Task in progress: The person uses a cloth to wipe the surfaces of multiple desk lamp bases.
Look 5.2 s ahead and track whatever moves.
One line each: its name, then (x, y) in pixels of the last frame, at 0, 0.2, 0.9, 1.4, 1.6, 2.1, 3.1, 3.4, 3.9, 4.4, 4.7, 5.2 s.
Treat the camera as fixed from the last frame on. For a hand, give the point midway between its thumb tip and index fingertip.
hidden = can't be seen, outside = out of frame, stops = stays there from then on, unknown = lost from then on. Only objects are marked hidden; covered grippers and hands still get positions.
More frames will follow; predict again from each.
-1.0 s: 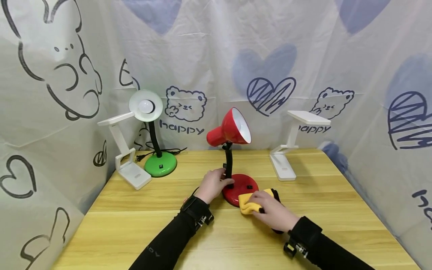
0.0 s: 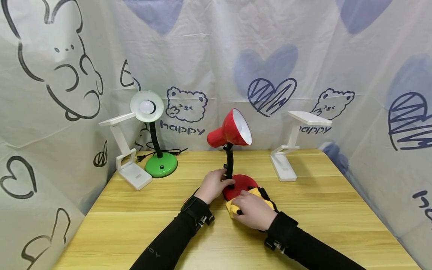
yellow cleaning cloth: (248, 197) (253, 203) (254, 175) (241, 178) (239, 178) (243, 173) (237, 195) (238, 192) (247, 192) (246, 184) (242, 176) (247, 177)
right hand: (231, 213) (245, 210) (255, 171) (231, 170) (229, 171) (242, 172) (223, 211) (218, 208) (242, 195) (247, 177) (246, 174) (242, 189)

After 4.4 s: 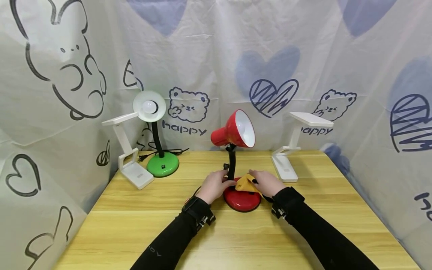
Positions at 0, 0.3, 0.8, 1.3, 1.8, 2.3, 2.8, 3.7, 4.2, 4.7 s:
yellow cleaning cloth: (247, 184) (243, 176) (248, 177) (245, 200) (246, 192) (245, 185) (243, 206) (290, 185) (305, 184) (320, 186)
red desk lamp: (232, 156) (231, 156) (232, 156) (232, 157) (233, 156) (232, 157) (232, 157) (231, 158) (233, 157) (244, 139)
left hand: (233, 180) (233, 181) (233, 180) (232, 177) (232, 178) (232, 178) (232, 178) (231, 186) (235, 209) (244, 185)
right hand: (248, 178) (248, 174) (243, 189) (241, 214) (248, 189) (247, 189) (243, 211) (299, 175) (316, 176) (334, 179)

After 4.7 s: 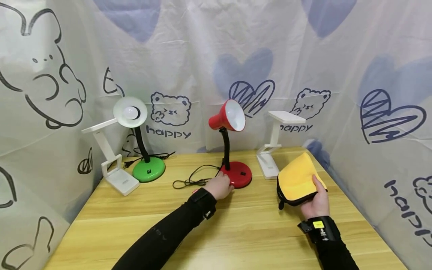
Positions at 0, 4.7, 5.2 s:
yellow cleaning cloth: (298, 181) (296, 180) (246, 188)
red desk lamp: (226, 140) (232, 130) (232, 130)
green desk lamp: (139, 139) (196, 164) (197, 164)
left hand: (228, 184) (203, 189) (203, 189)
right hand: (310, 173) (304, 172) (244, 178)

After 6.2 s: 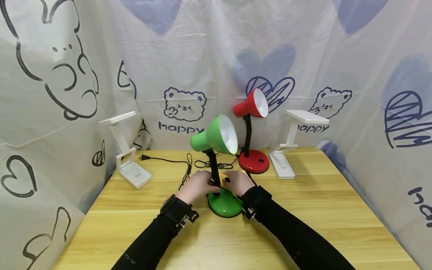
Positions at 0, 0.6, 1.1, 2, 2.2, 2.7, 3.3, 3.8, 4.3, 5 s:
yellow cleaning cloth: (223, 180) (235, 185) (228, 202) (229, 204) (233, 201) (232, 192) (228, 178) (237, 188) (217, 202) (228, 203)
right hand: (221, 179) (223, 197) (214, 217) (219, 218) (230, 207) (235, 186) (229, 179) (230, 204) (210, 222) (224, 222)

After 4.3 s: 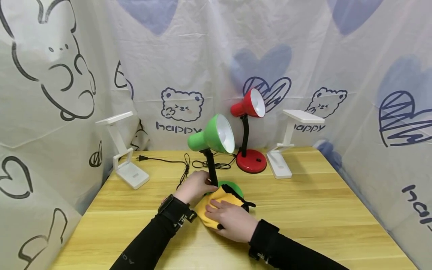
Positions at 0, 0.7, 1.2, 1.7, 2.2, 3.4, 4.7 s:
yellow cleaning cloth: (215, 202) (226, 203) (234, 193) (225, 183) (226, 180) (210, 204) (222, 181)
right hand: (207, 222) (222, 222) (232, 200) (222, 179) (226, 181) (205, 216) (217, 180)

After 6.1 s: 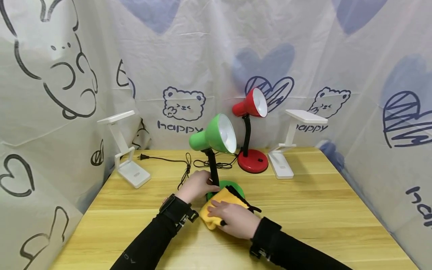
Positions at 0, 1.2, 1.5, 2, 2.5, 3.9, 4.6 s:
yellow cleaning cloth: (219, 202) (238, 187) (226, 182) (225, 181) (231, 185) (227, 199) (226, 186)
right hand: (211, 220) (239, 188) (225, 181) (220, 181) (226, 196) (224, 208) (225, 181)

